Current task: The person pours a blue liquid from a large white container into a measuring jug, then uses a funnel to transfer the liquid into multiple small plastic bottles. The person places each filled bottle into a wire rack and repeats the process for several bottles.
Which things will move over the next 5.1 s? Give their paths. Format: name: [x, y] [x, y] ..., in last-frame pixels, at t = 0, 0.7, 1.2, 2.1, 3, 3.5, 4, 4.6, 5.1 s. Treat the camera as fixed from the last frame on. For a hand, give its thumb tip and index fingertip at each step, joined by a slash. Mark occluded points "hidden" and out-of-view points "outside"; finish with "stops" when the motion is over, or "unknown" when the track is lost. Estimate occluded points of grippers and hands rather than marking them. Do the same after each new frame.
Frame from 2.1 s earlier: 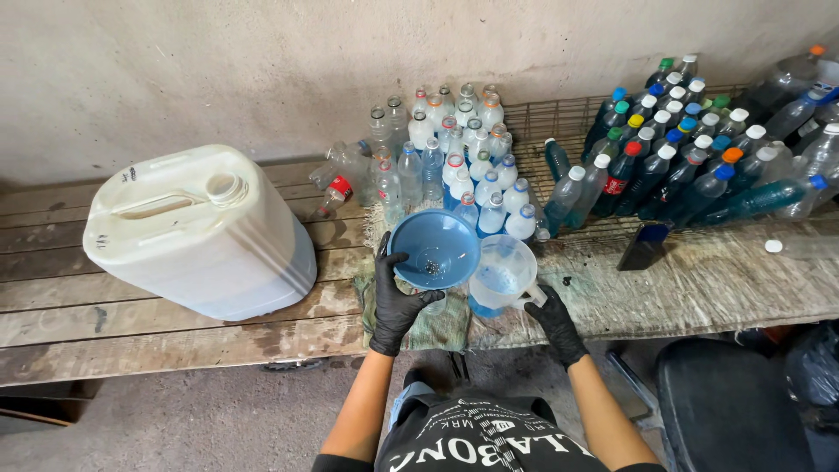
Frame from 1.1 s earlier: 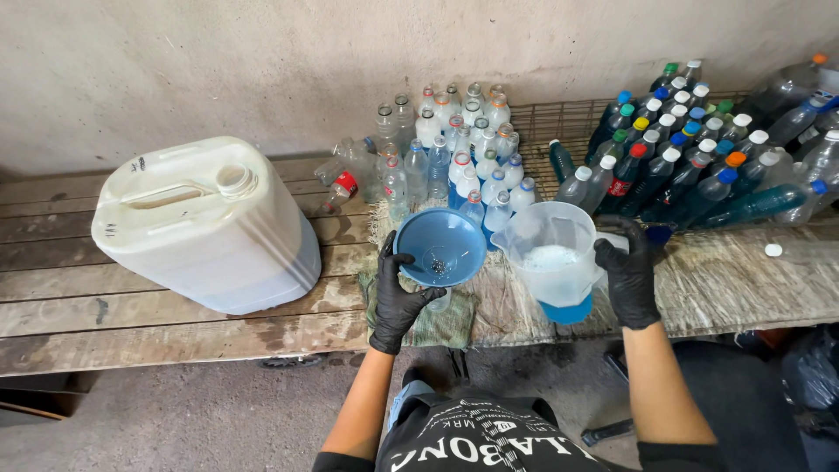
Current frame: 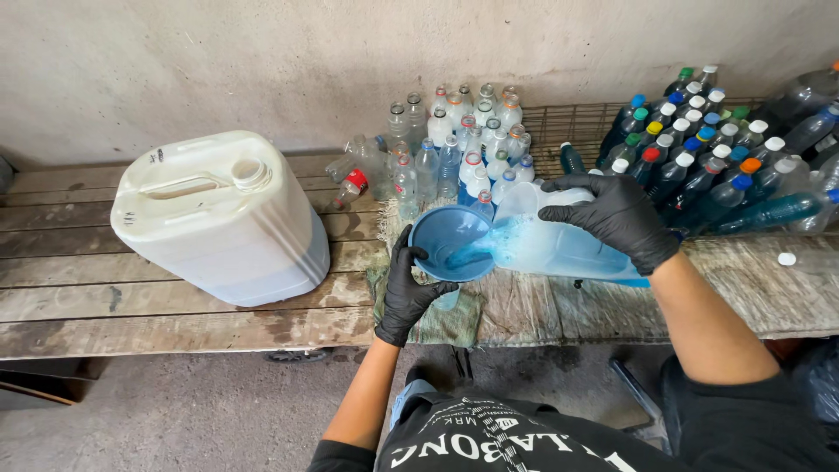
blue plastic funnel: [452, 244] [454, 245] [456, 244] [452, 245] [454, 242] [452, 243] [454, 242] [459, 247] [497, 227]
translucent measuring jug: [561, 237] [563, 231] [564, 229] [558, 228] [549, 251] [511, 269] [503, 276] stops
left hand: [459, 280]/[425, 255] [462, 281]/[427, 255] [463, 278]/[427, 254] [458, 279]/[422, 258] [456, 277]/[422, 254] [455, 277]/[421, 255] [457, 278]/[424, 254] [449, 279]/[407, 230] [466, 292]/[453, 262]
right hand: [544, 213]/[550, 185] [544, 212]/[550, 180] [546, 210]/[551, 178] [544, 204]/[545, 175] [580, 229]/[590, 230] [538, 260]/[538, 253] [551, 277]/[556, 266] [482, 277]/[480, 255] [506, 269]/[512, 254]

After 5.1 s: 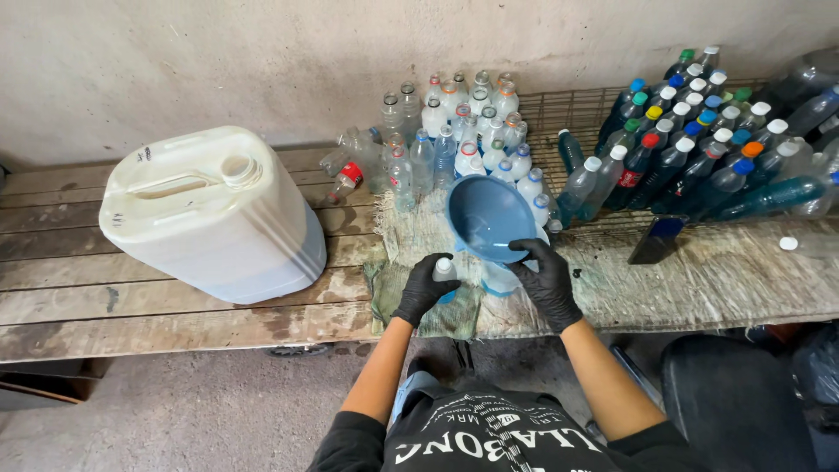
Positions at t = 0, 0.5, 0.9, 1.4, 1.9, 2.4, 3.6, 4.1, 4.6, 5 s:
blue plastic funnel: [492, 219] [519, 241] [517, 238] [501, 231] stops
small clear plastic bottle: [444, 279] [447, 278] [440, 270] [435, 202] [439, 175] [440, 166] [442, 160] [446, 159] [440, 154] [439, 151]
small clear plastic bottle: [444, 157] [444, 157] [444, 157] [444, 157] [445, 145] [449, 118] [485, 117] [491, 130] stops
left hand: [463, 285]/[450, 254] [463, 285]/[447, 240] [456, 271]/[442, 242] [451, 207]/[438, 181] [453, 181]/[442, 159] [455, 172]/[445, 152] [454, 162]/[443, 145] [457, 159]/[443, 144] [448, 156]/[433, 138] [450, 150]/[436, 131]
right hand: [502, 261]/[507, 245] [526, 270]/[532, 262] [535, 248]/[538, 223] [473, 150]/[475, 138] [445, 137]/[441, 123] [453, 106]/[452, 90] [494, 118]/[495, 95] [504, 131]/[504, 108] [509, 128]/[514, 105] [511, 131]/[516, 106]

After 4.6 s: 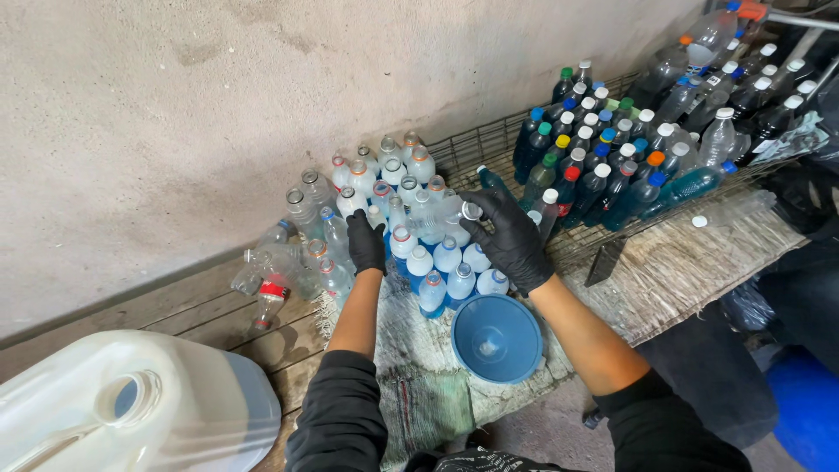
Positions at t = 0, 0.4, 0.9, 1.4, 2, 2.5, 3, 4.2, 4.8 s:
small clear plastic bottle: [378, 229] [376, 228] [378, 220] [377, 228] [377, 231] [381, 234] [378, 230] [380, 238] [379, 250]
small clear plastic bottle: [443, 218] [445, 221] [448, 222] [448, 222] [453, 230] [460, 234] [463, 236] [467, 254] [448, 378]
left hand: [383, 224]/[361, 211] [383, 218]/[362, 203] [384, 209]/[370, 208] [384, 216]/[364, 202] [388, 218]/[369, 215] [388, 224]/[362, 210] [387, 216]/[369, 214] [379, 238]/[364, 228] [384, 351]/[374, 338]
right hand: [462, 217]/[460, 193] [465, 220]/[463, 194] [471, 223]/[470, 197] [473, 224]/[475, 197] [478, 234]/[482, 207] [487, 237]/[490, 211] [491, 239]/[493, 212] [492, 255]/[496, 226] [455, 359]/[442, 331]

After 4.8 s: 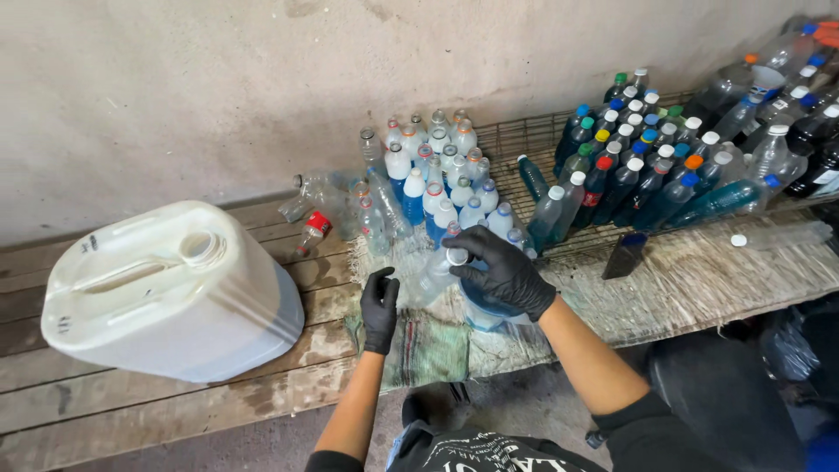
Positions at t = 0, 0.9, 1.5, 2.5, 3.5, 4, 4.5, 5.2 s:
blue plastic funnel: [488, 300] [488, 300] [511, 273] [467, 310] [427, 300] [424, 303] [420, 310] [427, 306]
translucent measuring jug: [482, 319] [482, 319] [482, 319] [482, 319] [482, 319] [482, 319] [496, 311] [537, 324]
small clear plastic bottle: [439, 270] [423, 339] [426, 339] [438, 347] [431, 360] stops
left hand: [397, 280]/[391, 268] [442, 343]/[425, 314] [445, 347]/[430, 318] [454, 349]/[440, 318] [399, 307]/[365, 276] [390, 320]/[366, 284] [387, 332]/[364, 295] [392, 325]/[371, 288]
right hand: [450, 265]/[443, 239] [487, 337]/[498, 299] [509, 312]/[519, 306] [482, 346]/[488, 337] [448, 346]/[445, 321] [512, 309]/[533, 295] [497, 286]/[513, 278] [548, 245]/[556, 217]

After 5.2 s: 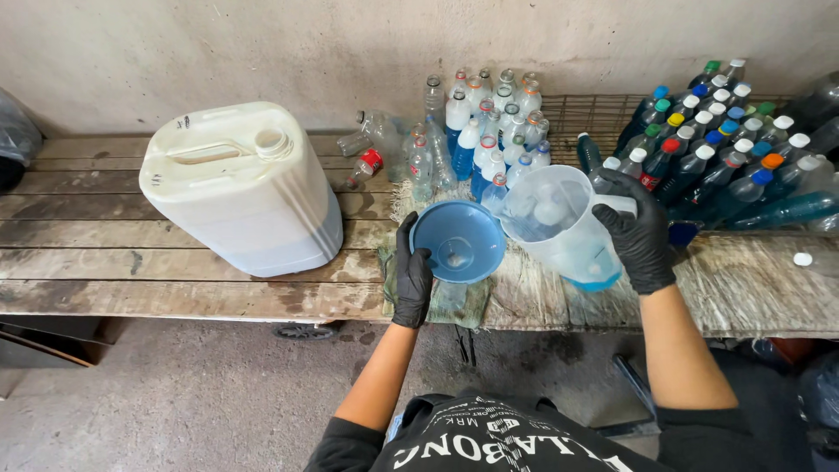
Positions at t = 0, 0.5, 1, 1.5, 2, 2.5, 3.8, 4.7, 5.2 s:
translucent measuring jug: [561, 228] [555, 241] [561, 243] [570, 244] [583, 244] [584, 237] [555, 206] [546, 251] [543, 253]
left hand: [421, 251]/[409, 214] [430, 250]/[417, 211] [433, 249]/[420, 212] [431, 247]/[420, 210] [432, 247]/[420, 209] [435, 248]/[424, 207] [436, 245]/[426, 205] [419, 252]/[408, 215] [422, 249]/[413, 210]
right hand: [589, 199]/[604, 174] [552, 208]/[560, 180] [550, 209]/[553, 178] [552, 209]/[554, 176] [549, 210]/[552, 174] [538, 211]/[540, 172] [518, 221]/[513, 181] [570, 248]/[567, 257] [562, 269]/[565, 271]

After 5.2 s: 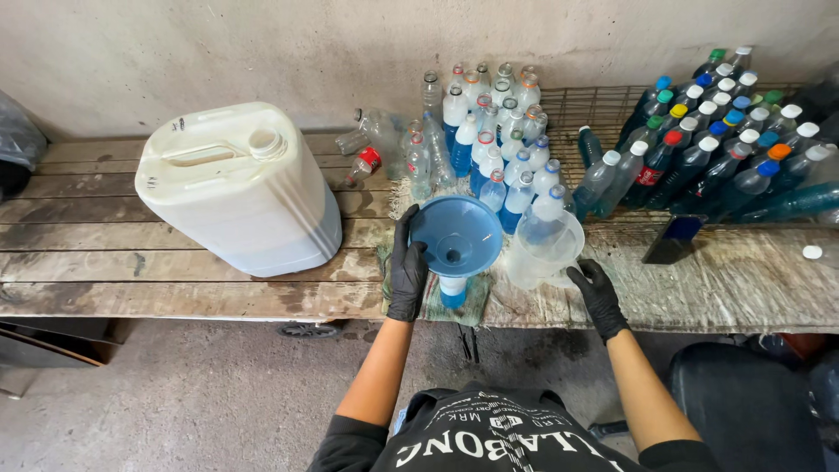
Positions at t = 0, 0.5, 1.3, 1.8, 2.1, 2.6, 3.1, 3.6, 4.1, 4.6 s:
blue plastic funnel: [455, 237] [461, 240] [479, 242] [547, 208] [565, 228] [569, 217] stops
small clear plastic bottle: [452, 291] [452, 291] [460, 294] [519, 318] [530, 322] [503, 303] [465, 225] [466, 168] [473, 147] [467, 142]
left hand: [421, 245]/[412, 206] [418, 235]/[426, 213] [448, 257]/[442, 243] [519, 234]/[506, 224] [534, 247]/[538, 232] [488, 247]/[493, 212] [446, 215]/[447, 194] [454, 198]/[458, 186] [459, 202]/[461, 190] [458, 206]/[461, 195]
right hand: [566, 264]/[569, 266] [516, 275]/[521, 266] [468, 272]/[478, 257] [515, 305]/[528, 286] [531, 310]/[543, 294] [504, 294]/[511, 274] [464, 220]/[470, 201] [467, 160]/[467, 144] [479, 139]/[476, 126] [474, 132]/[471, 116]

